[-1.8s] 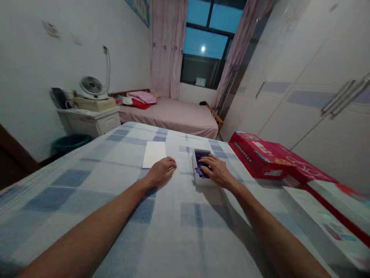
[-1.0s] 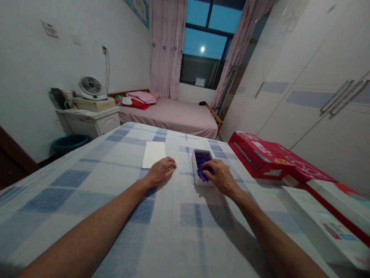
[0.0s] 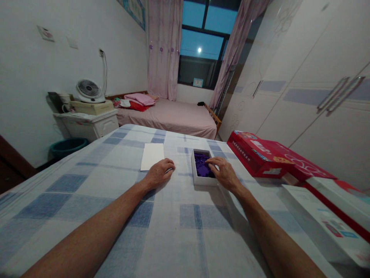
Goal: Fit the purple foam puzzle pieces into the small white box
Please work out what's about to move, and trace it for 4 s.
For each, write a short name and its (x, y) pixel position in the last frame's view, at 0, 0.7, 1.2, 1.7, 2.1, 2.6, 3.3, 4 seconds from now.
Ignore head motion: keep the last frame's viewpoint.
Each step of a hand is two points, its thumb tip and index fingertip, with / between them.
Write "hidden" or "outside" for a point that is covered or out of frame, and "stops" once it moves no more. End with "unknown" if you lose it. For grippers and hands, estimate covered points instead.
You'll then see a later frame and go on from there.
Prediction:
small white box: (203, 168) (205, 168) (218, 200) stops
left hand: (171, 170)/(176, 171) (164, 160)/(165, 155) (209, 180)/(210, 176) (211, 191)/(219, 189) (211, 190)/(218, 188) (214, 197)/(218, 192) (215, 199)/(221, 196) (223, 218)/(229, 204)
right hand: (211, 164)/(206, 163) (212, 179)/(213, 177) (235, 215)/(235, 215) (231, 193)/(233, 201) (222, 190)/(229, 193) (231, 176)/(229, 178) (228, 187)/(225, 189) (222, 191)/(223, 185)

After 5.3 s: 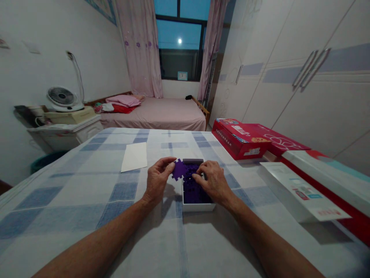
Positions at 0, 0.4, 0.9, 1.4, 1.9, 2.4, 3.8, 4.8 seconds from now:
solid purple foam puzzle piece: (179, 170) (180, 170) (180, 171) (186, 175) (180, 169) (179, 169) (177, 166) (193, 172)
hollow purple foam puzzle piece: (194, 175) (198, 168) (195, 174) (197, 172) (195, 169) (194, 161) (194, 175) hidden
left hand: (176, 164)/(176, 160) (177, 164)/(177, 160) (177, 164)/(177, 161) (184, 168)/(183, 166) (177, 163)/(177, 163) (175, 163)/(175, 162) (174, 161)/(173, 160) (179, 171)/(186, 168)
right hand: (194, 175)/(198, 177) (210, 162)/(210, 167) (202, 170)/(200, 171) (202, 169)/(199, 168) (202, 169)/(196, 163) (202, 165)/(199, 159) (193, 177)/(189, 170) (201, 171)/(197, 164)

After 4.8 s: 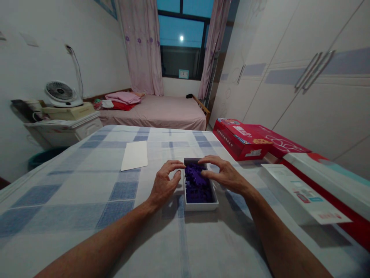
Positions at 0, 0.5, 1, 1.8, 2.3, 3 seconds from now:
solid purple foam puzzle piece: (194, 173) (195, 175) (194, 175) (201, 178) (201, 178) hidden
white card with printed side: (135, 155) (135, 155) (135, 155) (132, 154) (126, 141) (210, 186)
left hand: (180, 172)/(187, 169) (187, 179)/(192, 176) (188, 181)/(192, 173) (151, 162)/(139, 156) (130, 152)/(131, 147) (182, 186)/(179, 171)
right hand: (203, 172)/(198, 164) (200, 182)/(197, 171) (199, 176)/(194, 170) (209, 174)/(203, 169) (236, 200)/(228, 192) (223, 184)/(222, 166)

